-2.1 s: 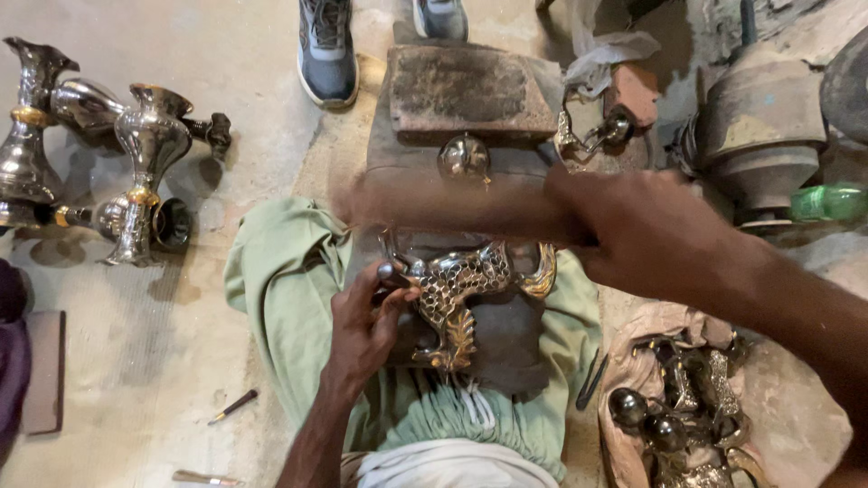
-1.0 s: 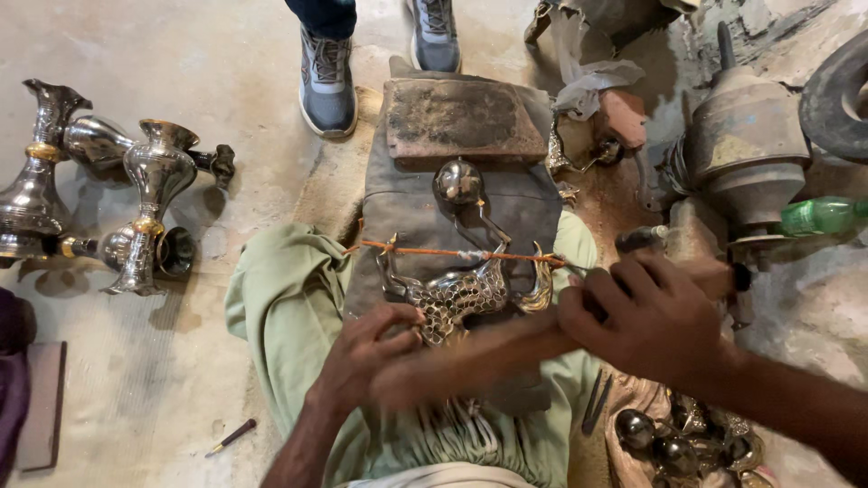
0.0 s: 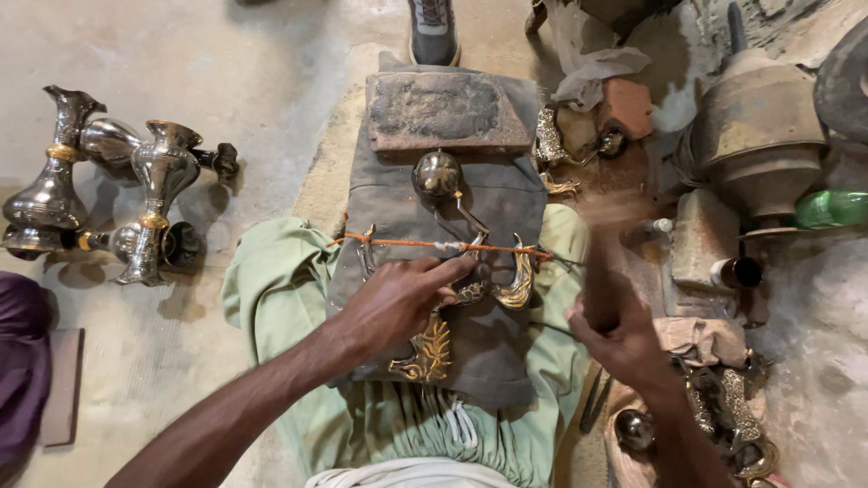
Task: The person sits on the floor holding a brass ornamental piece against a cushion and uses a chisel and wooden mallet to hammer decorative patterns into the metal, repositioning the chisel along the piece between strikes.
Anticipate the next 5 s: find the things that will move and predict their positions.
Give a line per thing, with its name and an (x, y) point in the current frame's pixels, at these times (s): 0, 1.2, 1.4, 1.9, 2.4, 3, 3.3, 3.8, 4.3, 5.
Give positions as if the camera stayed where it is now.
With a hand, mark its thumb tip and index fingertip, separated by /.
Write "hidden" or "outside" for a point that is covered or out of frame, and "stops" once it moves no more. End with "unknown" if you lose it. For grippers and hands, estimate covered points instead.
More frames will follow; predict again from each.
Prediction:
wooden stick mallet: (605, 271) (577, 283) (567, 283) (574, 280) (544, 252) (508, 272) (589, 250) (613, 259) (613, 263) (680, 259)
small dark metal chisel: (461, 268) (460, 271) (461, 272) (448, 253) (451, 278) stops
left hand: (451, 301)/(471, 259) (440, 302)/(472, 262) (431, 301)/(474, 264) (446, 277)/(463, 234) (418, 306)/(450, 265) (419, 303)/(449, 277) (406, 306)/(454, 267) (417, 308)/(458, 262) (427, 302)/(461, 258) (427, 299)/(467, 262)
right hand: (570, 314)/(585, 284) (577, 314)/(594, 286) (579, 317)/(589, 283) (567, 323)/(590, 293) (550, 284)/(568, 238) (555, 292)/(545, 253) (554, 293)/(567, 277) (573, 298)/(586, 290) (570, 304)/(584, 293) (580, 305)/(592, 295)

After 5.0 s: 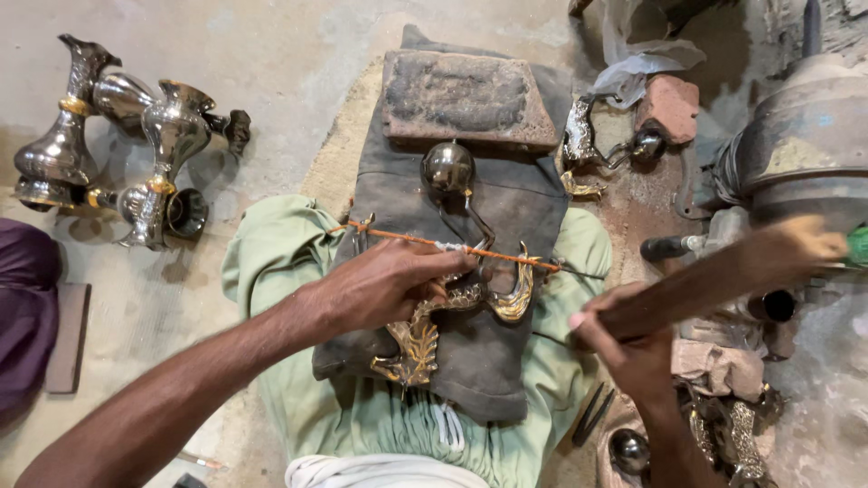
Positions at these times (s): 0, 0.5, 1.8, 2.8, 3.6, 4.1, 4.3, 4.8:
wooden stick mallet: (705, 282) (692, 294) (557, 330) (569, 333) (597, 338) (567, 332) (593, 327) (600, 286)
small dark metal chisel: (458, 271) (463, 273) (467, 280) (470, 285) (472, 281) (469, 275) (470, 253) (458, 262)
left hand: (428, 294)/(474, 260) (430, 295)/(471, 266) (434, 295)/(475, 279) (439, 302)/(494, 280) (439, 298)/(502, 275) (439, 288)/(501, 265) (457, 279)/(488, 239) (420, 278)/(470, 243)
right hand: (589, 317)/(603, 308) (585, 322)/(599, 315) (583, 361)/(595, 340) (563, 370)/(595, 337) (565, 373)/(596, 337) (571, 378)/(595, 341) (574, 365)/(609, 334) (585, 336)/(612, 295)

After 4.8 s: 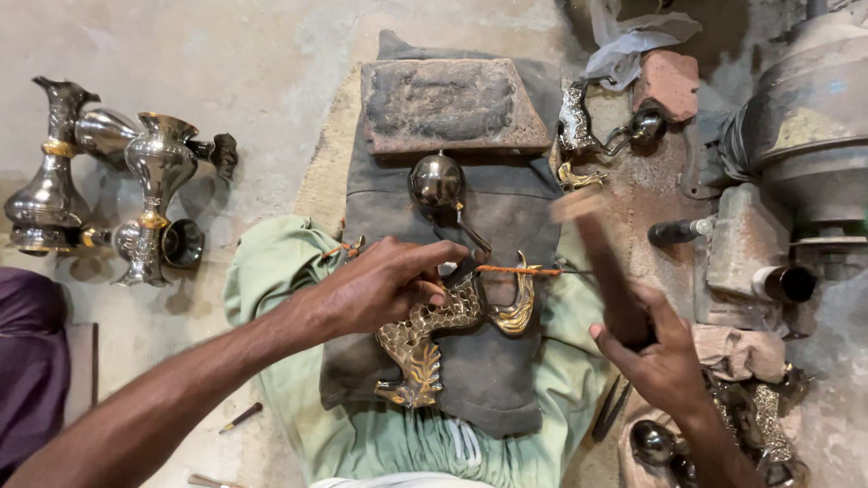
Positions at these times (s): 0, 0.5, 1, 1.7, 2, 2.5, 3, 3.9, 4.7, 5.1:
wooden stick mallet: (608, 278) (633, 257) (646, 238) (585, 262) (663, 240) (564, 267) (571, 293) (551, 240) (542, 220) (532, 243)
small dark metal chisel: (458, 272) (458, 275) (462, 271) (459, 274) (460, 273) (462, 272) (459, 282) (438, 246) (432, 251) (432, 251)
left hand: (421, 291)/(469, 252) (420, 293)/(463, 261) (430, 294)/(463, 258) (424, 291)/(463, 258) (431, 295)/(464, 257) (439, 293)/(468, 258) (427, 298)/(463, 273) (432, 287)/(441, 232) (427, 288)/(434, 240) (428, 286)/(437, 239)
right hand: (596, 330)/(621, 286) (604, 317)/(618, 285) (606, 302)/(621, 271) (615, 307)/(616, 273) (611, 299)/(623, 285) (605, 325)/(606, 272) (605, 332)/(609, 285) (570, 295)/(572, 245) (586, 277)/(571, 228) (580, 294)/(562, 249)

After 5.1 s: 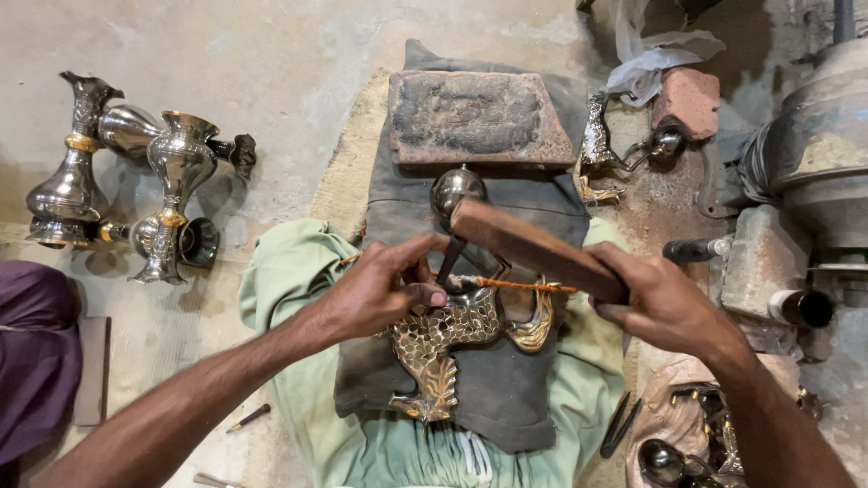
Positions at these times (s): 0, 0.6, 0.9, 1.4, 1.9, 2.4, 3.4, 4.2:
wooden stick mallet: (547, 255) (566, 225) (572, 223) (584, 207) (561, 234) (554, 243) (562, 249) (573, 242)
small dark metal chisel: (449, 260) (452, 261) (451, 261) (454, 261) (454, 261) (455, 260) (458, 263) (471, 264)
left hand: (444, 296)/(453, 248) (442, 300)/(454, 251) (441, 302)/(452, 250) (442, 299)/(455, 249) (446, 298)/(455, 245) (450, 296)/(459, 245) (449, 301)/(458, 249) (454, 299)/(475, 247)
right hand: (593, 309)/(577, 262) (596, 292)/(592, 245) (595, 306)/(589, 247) (592, 293)/(596, 243) (596, 298)/(589, 252) (600, 305)/(585, 266) (593, 308)/(594, 274) (603, 292)/(599, 240)

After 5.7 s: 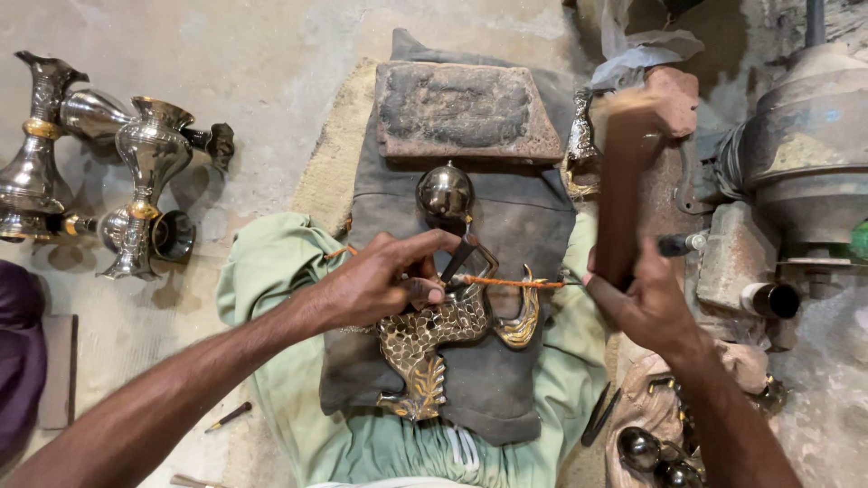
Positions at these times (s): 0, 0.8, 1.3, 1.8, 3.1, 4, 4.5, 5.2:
wooden stick mallet: (621, 198) (552, 266) (564, 260) (569, 263) (577, 273) (599, 251) (573, 274) (589, 269)
small dark metal chisel: (456, 262) (458, 264) (478, 252) (434, 262) (448, 274) stops
left hand: (442, 293)/(462, 246) (445, 293)/(465, 249) (460, 287)/(479, 239) (419, 295)/(434, 250) (419, 294)/(454, 257) (411, 301)/(445, 263) (419, 302)/(446, 266) (419, 306)/(450, 266)
right hand: (589, 279)/(599, 255) (595, 305)/(596, 260) (581, 309)/(584, 274) (572, 319)/(585, 272) (568, 329)/(586, 291) (569, 314)/(586, 275) (584, 332)/(595, 284) (580, 325)/(600, 286)

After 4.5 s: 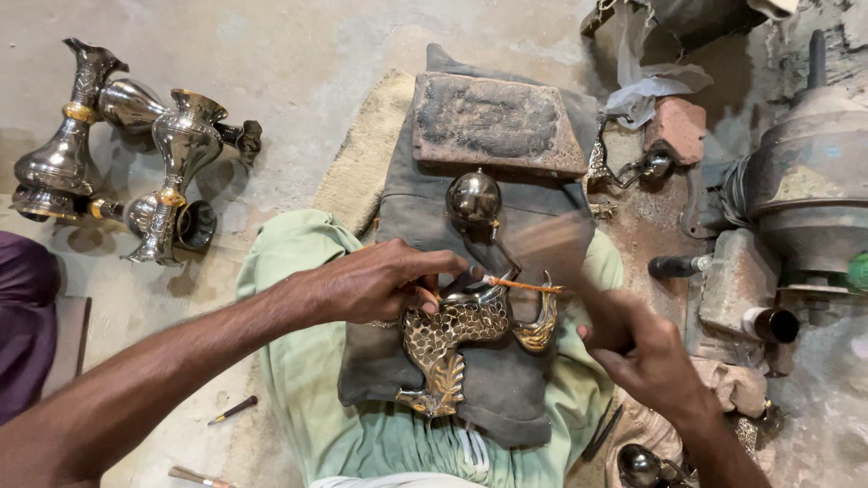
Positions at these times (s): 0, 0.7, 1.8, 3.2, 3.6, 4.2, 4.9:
wooden stick mallet: (583, 287) (598, 284) (640, 282) (561, 306) (548, 309) (564, 306) (556, 306)
right hand: (591, 345)/(604, 298) (588, 338)/(608, 300) (587, 334)/(609, 312) (579, 351)/(594, 313) (572, 356)/(591, 312) (569, 356)/(587, 307) (575, 347)/(592, 308)

